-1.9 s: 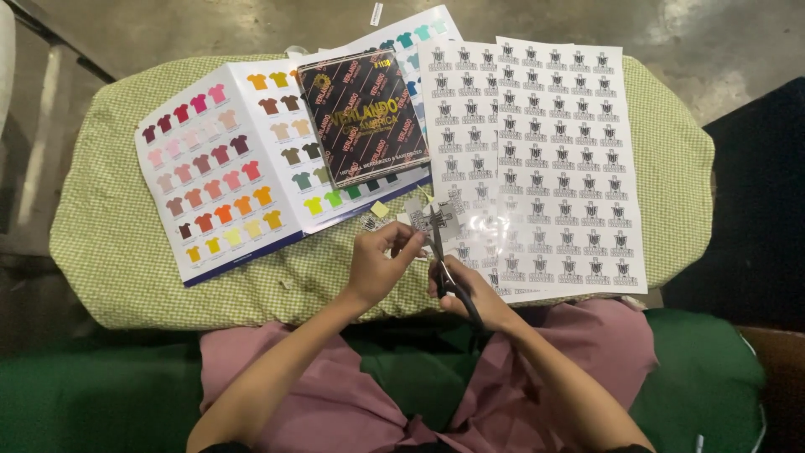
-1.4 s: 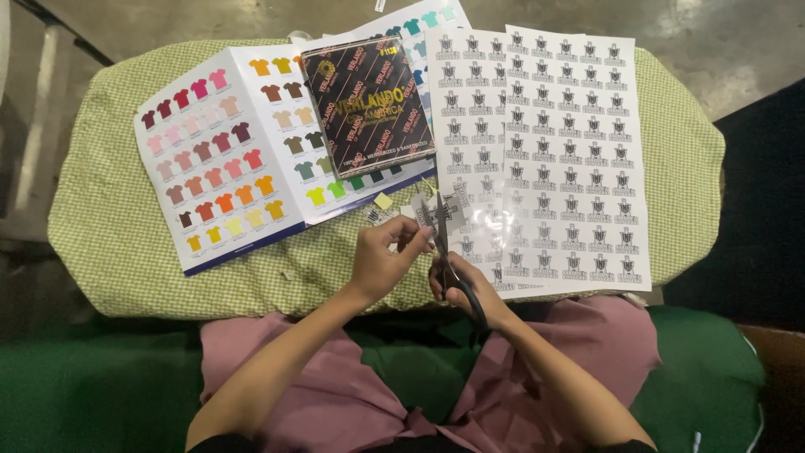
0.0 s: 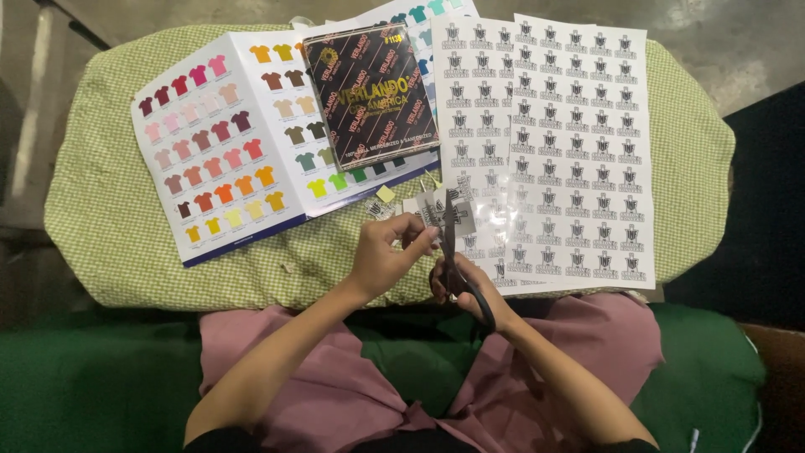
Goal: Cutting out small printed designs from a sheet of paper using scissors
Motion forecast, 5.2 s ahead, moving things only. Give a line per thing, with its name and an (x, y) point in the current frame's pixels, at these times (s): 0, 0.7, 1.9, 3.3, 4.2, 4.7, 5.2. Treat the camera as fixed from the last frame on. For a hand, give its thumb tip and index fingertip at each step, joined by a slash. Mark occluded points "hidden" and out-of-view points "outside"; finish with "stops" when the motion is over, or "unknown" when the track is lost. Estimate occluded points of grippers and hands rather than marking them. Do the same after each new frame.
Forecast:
black-handled scissors: (450, 260) (450, 260) (447, 259) (500, 228) (467, 246) (448, 256) (448, 259)
small printed logo paper piece: (444, 213) (444, 212) (442, 218) (445, 244) (423, 192) (438, 201) (441, 210)
left hand: (436, 231)/(428, 245) (437, 231)/(428, 245) (437, 233)/(427, 248) (433, 257)/(434, 257) (412, 205)/(408, 217) (420, 215)/(413, 231) (428, 221)/(418, 236)
right hand: (461, 302)/(432, 276) (453, 300)/(431, 279) (462, 293)/(429, 269) (459, 254)/(479, 233) (452, 277)/(445, 248) (445, 302)/(435, 275) (459, 305)/(431, 274)

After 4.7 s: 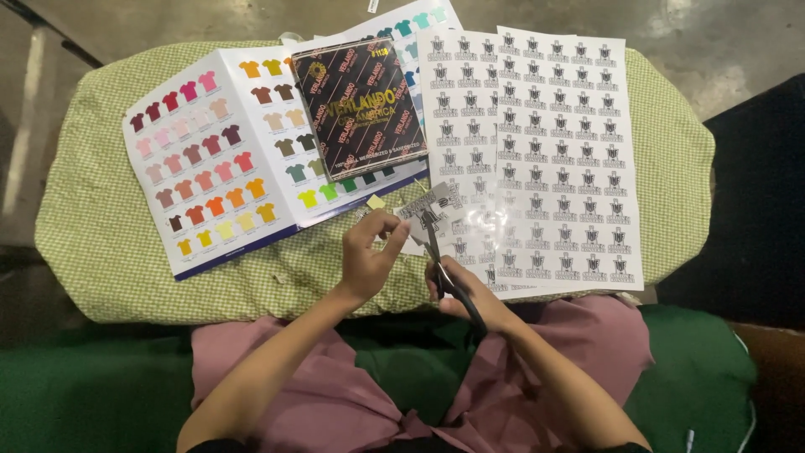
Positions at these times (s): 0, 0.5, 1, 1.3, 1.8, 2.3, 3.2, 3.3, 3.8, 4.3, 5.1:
left hand: (408, 222)/(402, 237) (415, 228)/(406, 243) (422, 237)/(411, 253) (423, 237)/(413, 254) (421, 238)/(411, 253) (422, 234)/(412, 250) (422, 230)/(415, 246) (422, 229)/(414, 247) (423, 231)/(415, 248) stops
right hand: (435, 307)/(425, 281) (449, 310)/(421, 279) (470, 316)/(421, 279) (464, 313)/(420, 280) (472, 304)/(428, 272) (462, 317)/(423, 286) (471, 303)/(429, 280) (471, 306)/(427, 282) (473, 306)/(427, 281) (469, 305)/(426, 278) (476, 301)/(432, 276)

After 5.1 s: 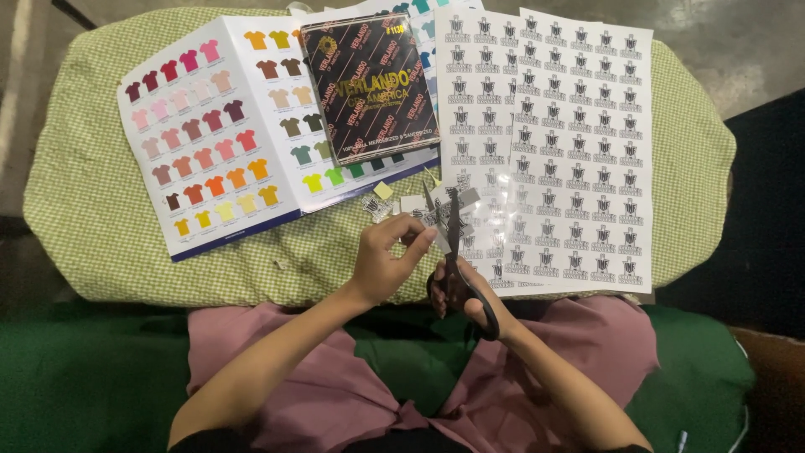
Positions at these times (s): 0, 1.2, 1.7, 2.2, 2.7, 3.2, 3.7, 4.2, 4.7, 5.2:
small printed logo paper piece: (443, 216) (442, 219) (443, 220) (442, 221) (442, 223) (443, 226) (444, 232) (445, 237) (442, 238) (408, 214)
left hand: (437, 228)/(426, 247) (439, 230)/(427, 245) (439, 234)/(428, 245) (440, 234)/(428, 245) (438, 235)/(429, 246) (440, 236)/(429, 247) (439, 240)/(432, 253) (441, 245)/(435, 255) (438, 248)/(430, 251) (406, 211)/(413, 208)
right hand: (487, 301)/(440, 271) (481, 301)/(437, 270) (482, 304)/(433, 276) (479, 299)/(436, 274) (479, 305)/(435, 277) (478, 307)/(435, 277) (481, 301)/(437, 267) (473, 313)/(429, 277) (475, 303)/(436, 248) (439, 284)/(440, 251)

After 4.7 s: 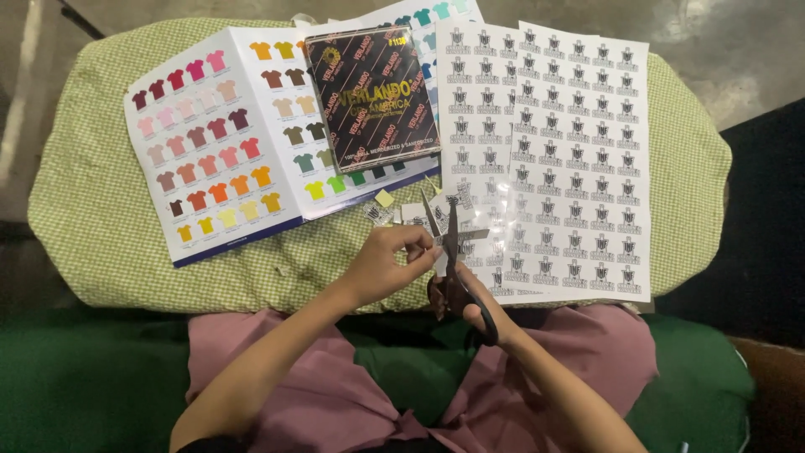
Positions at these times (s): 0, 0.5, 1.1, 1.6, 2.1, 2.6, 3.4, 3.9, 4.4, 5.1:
black-handled scissors: (452, 267) (456, 263) (454, 244) (462, 253) (476, 234) (475, 229) (479, 235) (471, 239) (468, 243) (450, 259)
small printed logo paper piece: (444, 245) (410, 221) (389, 211) (401, 212) (374, 172) (417, 202) (407, 197) (421, 207) (414, 197) (422, 212)
left hand: (440, 255)/(432, 258) (408, 219)/(415, 216) (394, 198)/(400, 200) (422, 230)/(405, 245) (364, 169)/(381, 182) (420, 212)/(417, 204) (412, 214)/(412, 213) (430, 220)/(419, 235) (419, 210)/(419, 225) (428, 224)/(428, 240)
right hand: (476, 310)/(438, 255) (440, 291)/(441, 258) (437, 274)/(459, 241) (453, 270)/(461, 240) (455, 266)/(477, 234) (460, 251)/(456, 236) (451, 269)/(456, 240) (448, 269)/(452, 240) (453, 269)/(449, 248) (433, 291)/(432, 256)

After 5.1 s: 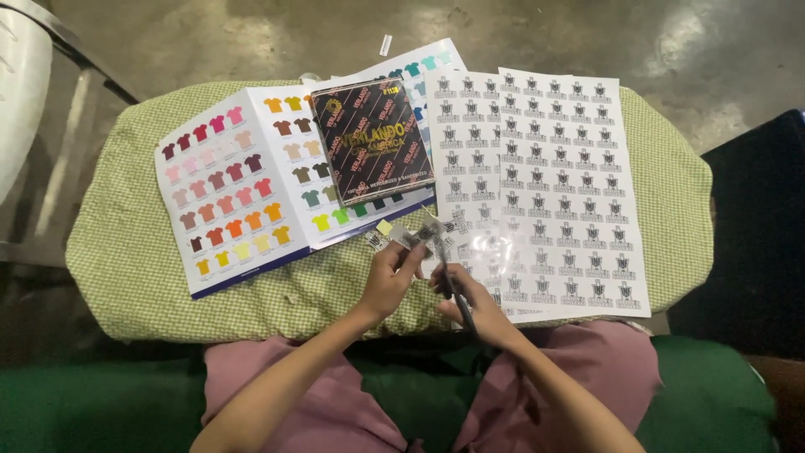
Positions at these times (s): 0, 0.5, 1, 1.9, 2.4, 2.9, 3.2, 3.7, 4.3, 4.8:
black-handled scissors: (447, 277) (473, 244) (448, 258) (438, 271) (442, 276) (444, 283) stops
small printed logo paper piece: (418, 235) (445, 253) (416, 225) (426, 237) (427, 248) (429, 257) stops
left hand: (423, 245)/(426, 261) (446, 270)/(438, 279) (420, 237)/(421, 253) (426, 251)/(419, 264) (438, 262)/(430, 280) (443, 271)/(436, 286) (447, 269)/(438, 291) (443, 272)/(433, 295) (446, 272)/(436, 290) (440, 269)/(432, 287)
right hand: (432, 307)/(430, 276) (445, 266)/(457, 241) (432, 286)/(430, 264) (452, 313)/(419, 285) (461, 320)/(422, 277) (452, 320)/(435, 260) (441, 323)/(427, 262) (443, 324)/(432, 262) stops

